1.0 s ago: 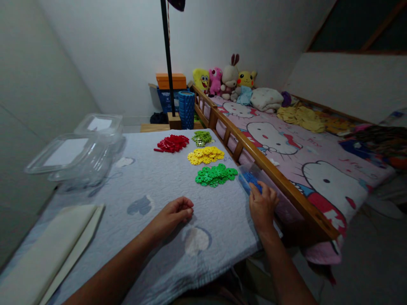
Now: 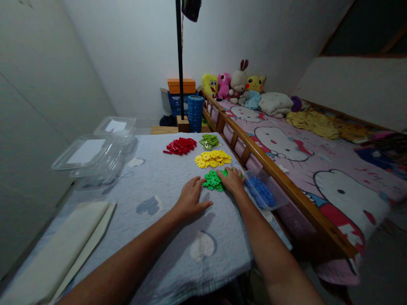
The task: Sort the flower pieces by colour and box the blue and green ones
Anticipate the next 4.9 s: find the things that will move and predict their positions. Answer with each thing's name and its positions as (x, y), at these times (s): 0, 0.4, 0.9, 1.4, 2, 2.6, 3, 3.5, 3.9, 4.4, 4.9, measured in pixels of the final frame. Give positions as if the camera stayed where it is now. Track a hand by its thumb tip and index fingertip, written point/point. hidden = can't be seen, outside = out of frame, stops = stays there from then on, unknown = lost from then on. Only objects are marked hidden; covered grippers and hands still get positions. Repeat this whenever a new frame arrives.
pile of green flower pieces: (218, 180) (216, 182) (190, 188) (184, 192) (192, 194) (182, 200) stops
clear plastic box: (86, 161) (86, 161) (86, 161) (86, 161) (86, 161) (86, 159) (84, 158) (138, 171) (165, 189) stops
clear lid with white label: (85, 152) (85, 152) (85, 152) (85, 152) (85, 152) (86, 151) (84, 150) (138, 163) (164, 184) stops
left hand: (209, 203)/(206, 182) (218, 198)/(216, 173) (193, 197)/(195, 178) (191, 207)/(186, 181) (199, 202)/(190, 172) (103, 165)/(93, 155) (99, 166)/(98, 159) (147, 183)/(148, 178) (175, 208)/(173, 201) (171, 207)/(168, 197) (170, 206)/(169, 198)
right hand: (218, 171)/(225, 168) (214, 177)/(217, 173) (191, 180)/(190, 180) (192, 179)/(189, 177) (196, 179)/(195, 176) (198, 177)/(198, 177) (198, 178)/(198, 177) (201, 177)/(199, 175) (191, 179)/(189, 174) (186, 171)/(185, 171) (188, 172)/(185, 170)

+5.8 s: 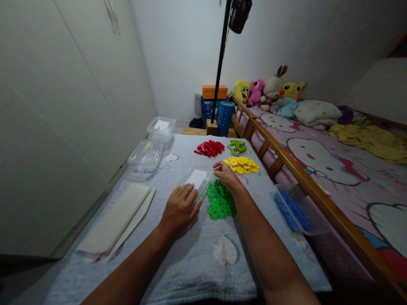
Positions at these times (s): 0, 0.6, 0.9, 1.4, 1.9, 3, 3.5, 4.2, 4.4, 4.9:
clear lid with white label: (195, 180) (195, 180) (195, 181) (193, 181) (195, 177) (167, 176) stops
green flower piece: hidden hidden hidden hidden hidden hidden hidden hidden (231, 191) (207, 187)
left hand: (198, 201)/(199, 194) (207, 199)/(203, 200) (204, 197)/(201, 200) (203, 195)/(201, 199) (200, 192)/(198, 197) (155, 174)/(155, 176) (160, 184)/(152, 178) (186, 193)/(184, 184) (185, 193)/(182, 184) (183, 192)/(180, 185)
right hand: (214, 174)/(213, 168) (216, 178)/(214, 174) (214, 178)/(214, 174) (215, 178)/(212, 177) (207, 182)/(211, 174) (201, 208)/(196, 204) (208, 209)/(200, 205) (232, 195)/(232, 189) (232, 196)/(232, 190) (211, 191)/(207, 183)

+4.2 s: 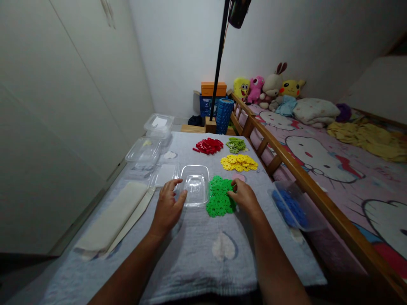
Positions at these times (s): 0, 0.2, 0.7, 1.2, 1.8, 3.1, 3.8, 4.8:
green flower piece: hidden (230, 189) (206, 185) (199, 198) stops
right hand: (231, 192)/(231, 186) (230, 193)/(230, 188) (210, 188)/(205, 180) (200, 193)/(194, 195) (234, 186)/(233, 182) (221, 179)/(217, 178) (218, 190)/(216, 188) (215, 183)/(210, 182)

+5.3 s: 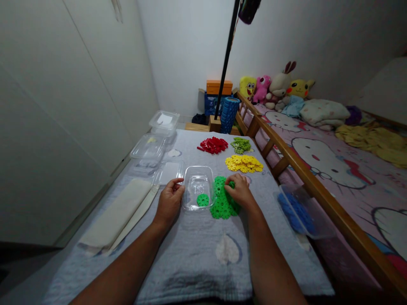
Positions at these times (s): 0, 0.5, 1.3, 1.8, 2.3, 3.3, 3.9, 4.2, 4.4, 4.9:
green flower piece: (228, 186) (209, 187) (191, 200) (191, 200) (191, 200) (191, 200) (191, 200) (191, 200) (191, 200) hidden
green flower piece: hidden hidden hidden hidden (222, 184) (201, 199) (201, 199) (201, 199) (201, 199) hidden
green flower piece: hidden hidden hidden hidden hidden hidden (218, 183) (217, 180) (202, 187) (193, 195)
right hand: (227, 187)/(225, 185) (214, 184)/(212, 184) (218, 183)/(212, 181) (220, 188)/(222, 184) (223, 183)/(225, 185) (227, 183)/(225, 180) (217, 185)/(217, 179) (222, 179)/(219, 177) (209, 185)/(207, 184) (207, 186)/(202, 186)

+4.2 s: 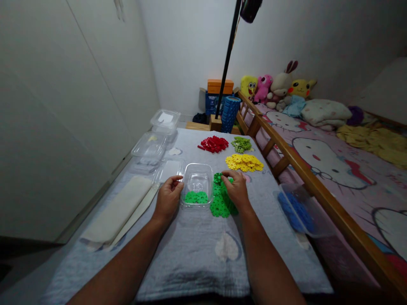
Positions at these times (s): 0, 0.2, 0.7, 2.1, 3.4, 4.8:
green flower piece: (218, 178) (202, 185) (194, 193) (194, 193) (190, 196) hidden
right hand: (222, 177)/(220, 176) (209, 183)/(207, 182) (208, 184)/(202, 184) (203, 191)/(201, 194) (196, 199)/(193, 202) (240, 192)/(239, 187)

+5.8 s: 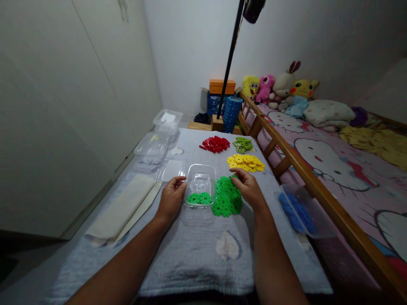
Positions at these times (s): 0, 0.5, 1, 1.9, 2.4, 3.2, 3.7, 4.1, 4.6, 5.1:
green flower piece: (230, 181) (205, 198) (205, 198) hidden hidden hidden hidden hidden hidden hidden
green flower piece: hidden hidden (239, 186) (205, 197) (205, 198) (205, 198) hidden hidden hidden hidden
green flower piece: hidden hidden hidden hidden hidden (241, 177) (202, 198) (206, 198) stops
right hand: (232, 178)/(229, 172) (211, 188)/(208, 189) (241, 189)/(241, 184) (208, 194)/(204, 195) (242, 182)/(235, 177) (243, 176)/(244, 177) (201, 194)/(198, 197) (232, 178)/(228, 176) (236, 189)/(237, 185) (239, 184)/(240, 185)

